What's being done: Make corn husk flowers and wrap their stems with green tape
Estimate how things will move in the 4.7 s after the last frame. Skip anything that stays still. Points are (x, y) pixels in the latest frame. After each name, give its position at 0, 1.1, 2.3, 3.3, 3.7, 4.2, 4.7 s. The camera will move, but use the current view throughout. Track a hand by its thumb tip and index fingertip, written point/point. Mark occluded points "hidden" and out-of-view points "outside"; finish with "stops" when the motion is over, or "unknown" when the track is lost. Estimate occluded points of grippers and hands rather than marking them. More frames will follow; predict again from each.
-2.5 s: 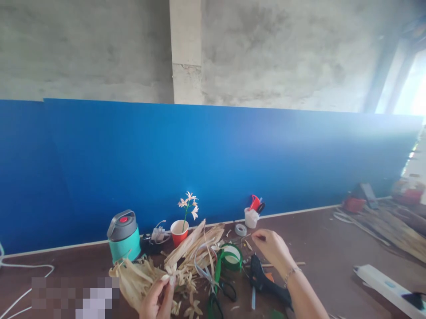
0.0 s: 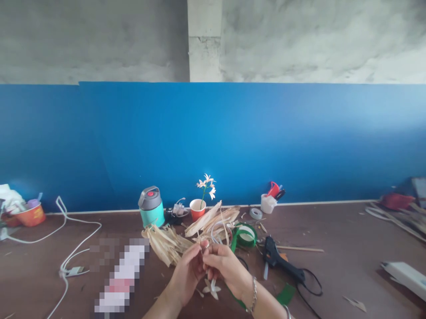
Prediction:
left hand: (202, 245)/(208, 244) (204, 248)/(208, 252) (200, 246)/(207, 251) (204, 248)/(209, 248) (208, 248)/(210, 262) (207, 247)/(207, 251) (207, 246)/(206, 255)
right hand: (204, 259)/(206, 261) (203, 254)/(206, 258) (201, 256)/(205, 259) (201, 252)/(205, 252) (206, 252)/(207, 234) (210, 246)/(209, 243) (231, 238)/(221, 231)

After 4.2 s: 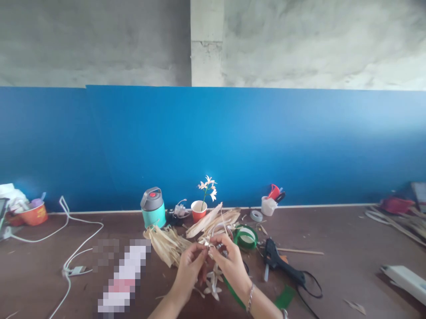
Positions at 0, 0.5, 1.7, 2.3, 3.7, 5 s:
black hot glue gun: (280, 262) (280, 262) (253, 250) (236, 273) stops
left hand: (208, 248)/(208, 252) (209, 247)/(207, 256) (208, 246)/(208, 256) (214, 251)/(213, 262) (217, 254)/(215, 264) (217, 254)/(214, 267)
right hand: (211, 247)/(210, 244) (231, 239)/(222, 232) (255, 253)/(251, 249) (236, 272)/(236, 273) (238, 269)/(240, 274) (238, 271)/(241, 275)

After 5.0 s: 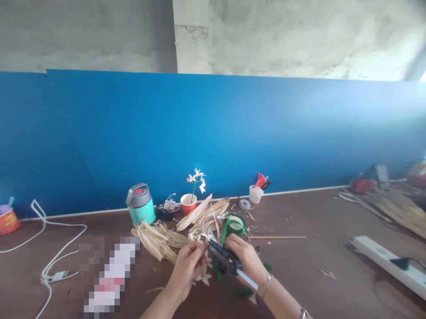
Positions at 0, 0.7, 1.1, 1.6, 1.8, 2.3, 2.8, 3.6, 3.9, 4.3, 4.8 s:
corn husk flower with short stem: (202, 237) (202, 237) (202, 238) (202, 237) (201, 236) (199, 233) (198, 234) (199, 229) (199, 216) (196, 210) (199, 210)
black hot glue gun: (225, 258) (225, 258) (225, 259) (225, 257) (227, 254) (259, 238) (263, 236) stops
green floral tape: (234, 226) (234, 226) (234, 226) (234, 226) (234, 226) (234, 226) (234, 226) (228, 241) (228, 223) (210, 226) (209, 221)
left hand: (207, 243)/(204, 256) (206, 242)/(203, 255) (206, 243)/(204, 254) (205, 244)/(203, 256) (203, 243)/(201, 253) (202, 243)/(199, 248) (202, 241)/(201, 247) (202, 234)/(201, 240) (199, 218)/(199, 226) (196, 212)/(196, 216) (198, 215)/(198, 220)
right hand: (228, 256)/(230, 260) (228, 259)/(232, 260) (228, 259)/(232, 260) (228, 257)/(230, 260) (228, 255)/(228, 255) (268, 248)/(263, 235) (279, 251)/(268, 245) (239, 242)/(240, 237) (229, 219)/(236, 217) (206, 220)/(208, 225) (207, 216)/(209, 220)

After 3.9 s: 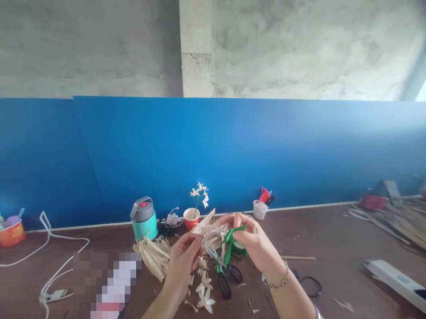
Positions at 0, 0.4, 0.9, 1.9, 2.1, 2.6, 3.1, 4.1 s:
corn husk flower with short stem: (202, 232) (199, 226) (202, 226) (197, 225) (198, 224) (199, 226) (204, 228) (205, 225)
green floral tape: (232, 241) (214, 244) (213, 239) (216, 251) (219, 258) (216, 247) (214, 242) (212, 242)
left hand: (203, 235)/(202, 243) (199, 228)/(199, 232) (201, 231)/(201, 237) (198, 229)/(199, 237) (200, 230)/(198, 240) (203, 232)/(204, 237) (205, 236)/(204, 233) (206, 236)/(203, 238)
right hand: (232, 236)/(239, 234) (210, 237)/(211, 242) (210, 233)/(212, 237) (216, 253)/(207, 243) (209, 261)/(204, 255) (219, 226)/(215, 226) (218, 243)/(214, 236) (210, 228)/(213, 236)

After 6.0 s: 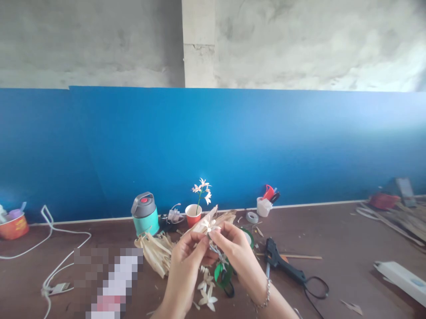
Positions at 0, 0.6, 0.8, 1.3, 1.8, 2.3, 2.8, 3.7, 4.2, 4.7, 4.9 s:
green floral tape: (220, 269) (220, 268) (220, 268) (220, 269) (220, 268) (218, 269) (216, 266) stops
left hand: (212, 235)/(209, 241) (211, 235)/(209, 240) (212, 237)/(210, 240) (211, 237)/(210, 241) (211, 236)/(210, 243) (208, 234)/(208, 243) (209, 236)/(204, 246) (206, 232)/(201, 246) (206, 232)/(201, 242) (205, 239)/(208, 243) (203, 242)/(208, 240)
right hand: (209, 228)/(218, 239) (209, 228)/(219, 241) (209, 228)/(218, 241) (210, 228)/(216, 241) (210, 227)/(216, 239) (212, 230)/(214, 223) (220, 235)/(216, 235) (216, 236)/(214, 239) stops

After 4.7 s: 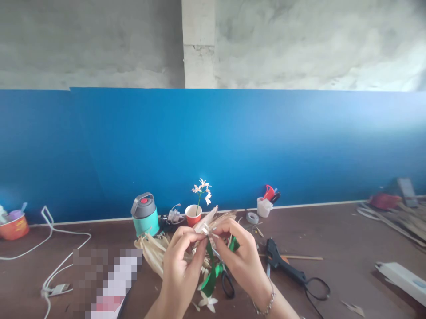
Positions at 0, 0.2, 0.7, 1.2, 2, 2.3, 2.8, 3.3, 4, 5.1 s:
left hand: (205, 240)/(208, 243) (203, 242)/(207, 241) (202, 243)/(207, 243) (199, 244)/(204, 246) (197, 240)/(203, 241) (198, 243)/(205, 244) (199, 241)/(204, 233) (201, 241)/(206, 241) (200, 240)/(205, 242) (204, 239)/(203, 243)
right hand: (217, 237)/(214, 239) (217, 237)/(214, 239) (216, 239)/(211, 242) (215, 240)/(210, 243) (216, 243)/(212, 222) (217, 244)/(210, 234) (214, 236)/(215, 235) (212, 235)/(216, 236) (212, 235)/(216, 236) (208, 237)/(211, 244)

